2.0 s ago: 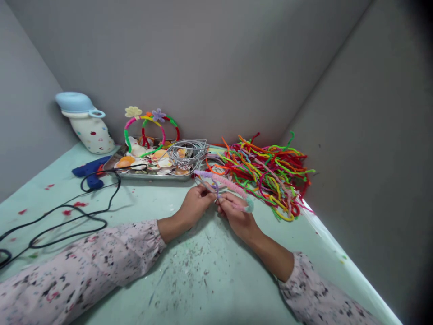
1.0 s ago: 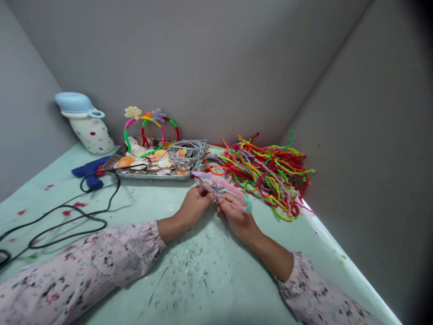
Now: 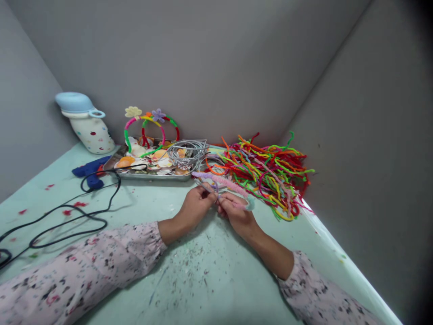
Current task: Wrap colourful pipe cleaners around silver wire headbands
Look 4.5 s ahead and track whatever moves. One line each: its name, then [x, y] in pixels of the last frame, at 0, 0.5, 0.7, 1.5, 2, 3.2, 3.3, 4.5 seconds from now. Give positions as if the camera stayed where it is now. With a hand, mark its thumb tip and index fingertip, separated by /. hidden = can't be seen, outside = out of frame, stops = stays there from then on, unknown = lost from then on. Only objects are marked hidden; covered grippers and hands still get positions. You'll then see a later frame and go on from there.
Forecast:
pastel-wrapped wire headband: [228, 183] [230, 181] [231, 181] [232, 180] [228, 183] [233, 181] [235, 180] [237, 178]
left hand: [217, 194]/[216, 199] [222, 194]/[214, 192] [223, 195]/[216, 192] [222, 194]/[217, 190] [218, 194]/[215, 201] [220, 192]/[215, 203] [219, 194]/[217, 201] [217, 199]/[220, 193]

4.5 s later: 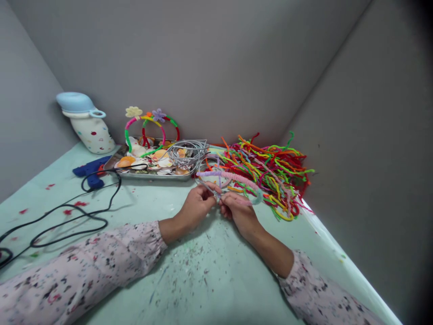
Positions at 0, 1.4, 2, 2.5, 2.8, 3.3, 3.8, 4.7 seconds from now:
pastel-wrapped wire headband: [237, 178] [234, 181] [234, 181] [233, 182] [233, 183] [232, 183] [230, 184] [229, 185]

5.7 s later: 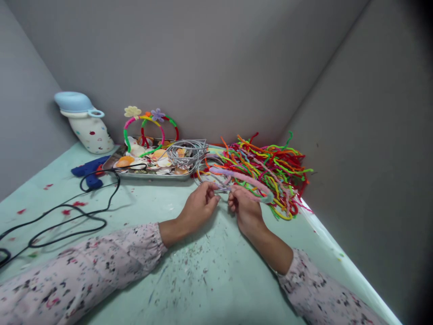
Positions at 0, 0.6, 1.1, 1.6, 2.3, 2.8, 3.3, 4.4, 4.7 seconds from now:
pastel-wrapped wire headband: [245, 179] [251, 170] [239, 175] [233, 176] [229, 178] [228, 182] [240, 172] [244, 170] [244, 169]
lilac pipe cleaner: [219, 189] [212, 188] [201, 188] [202, 189] [201, 190] [202, 190] [205, 188] [205, 184] [207, 184]
left hand: [218, 197]/[218, 194] [226, 198]/[222, 195] [219, 194]/[219, 203] [216, 194]/[216, 203] [215, 195]/[213, 202] [217, 193]/[214, 200] [215, 198]/[218, 200] stops
right hand: [231, 191]/[230, 194] [227, 192]/[228, 197] [222, 195]/[219, 196] [220, 196]/[218, 207] [219, 200]/[219, 211] [220, 199]/[220, 210] [223, 197]/[221, 203] stops

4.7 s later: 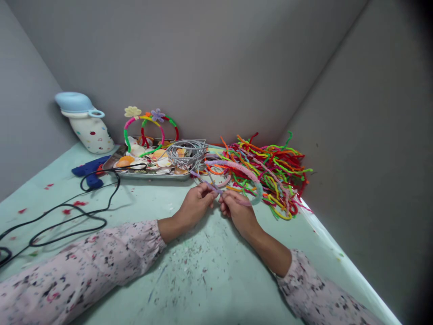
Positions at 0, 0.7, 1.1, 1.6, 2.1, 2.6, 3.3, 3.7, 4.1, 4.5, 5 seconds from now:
pastel-wrapped wire headband: [244, 169] [239, 172] [235, 175] [234, 177] [226, 185] [225, 187] [222, 192] [220, 193] [221, 192] [233, 177] [234, 176]
left hand: [218, 193]/[218, 198] [218, 193]/[217, 198] [218, 194]/[215, 198] [217, 194]/[215, 196] [216, 195]/[215, 197] [215, 193]/[213, 198] [214, 194]/[210, 200] [214, 195]/[211, 200] [215, 193]/[211, 200] [216, 195]/[213, 195] [218, 194]/[214, 189]

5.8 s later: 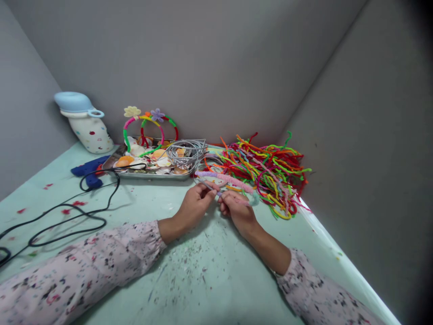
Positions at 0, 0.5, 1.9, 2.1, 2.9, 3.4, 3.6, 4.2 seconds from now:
pastel-wrapped wire headband: [232, 181] [230, 185] [227, 186] [227, 187] [226, 188] [217, 210] [213, 220] [199, 236]
left hand: [217, 191]/[219, 190] [216, 190]/[220, 190] [217, 189]/[218, 195] [216, 190]/[215, 200] [217, 190]/[215, 203] [218, 190]/[217, 197] [217, 186]/[215, 193] [223, 189]/[222, 185]

